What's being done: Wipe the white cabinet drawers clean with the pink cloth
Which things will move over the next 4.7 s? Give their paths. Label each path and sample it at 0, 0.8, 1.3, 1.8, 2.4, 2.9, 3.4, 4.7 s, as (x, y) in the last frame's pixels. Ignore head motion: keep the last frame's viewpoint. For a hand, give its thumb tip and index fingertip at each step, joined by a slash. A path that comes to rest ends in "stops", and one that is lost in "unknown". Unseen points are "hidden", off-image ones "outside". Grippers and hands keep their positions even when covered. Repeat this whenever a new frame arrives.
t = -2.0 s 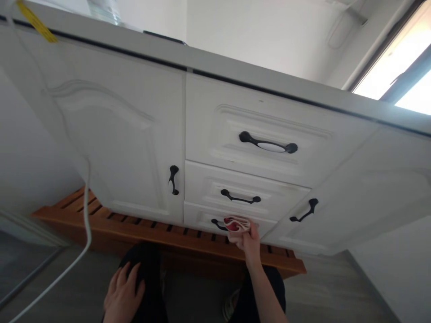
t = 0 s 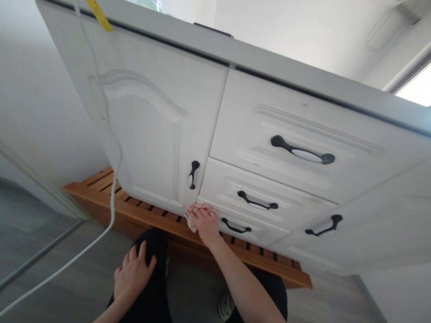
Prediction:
pink cloth: (199, 215) (285, 245) (258, 241) (218, 210) (204, 223) (244, 243) (262, 267) (224, 277)
left hand: (152, 253)/(144, 242) (156, 252)/(146, 241) (154, 251)/(145, 242) (153, 252)/(145, 242) (152, 253)/(143, 242) (153, 253)/(143, 243) (159, 270)/(164, 251) (221, 280)/(220, 264)
right hand: (192, 218)/(188, 210) (284, 246)/(281, 236) (261, 247)/(258, 236) (223, 217)/(217, 206) (196, 227)/(192, 222) (243, 245)/(236, 239) (262, 263)/(261, 254) (233, 280)/(233, 270)

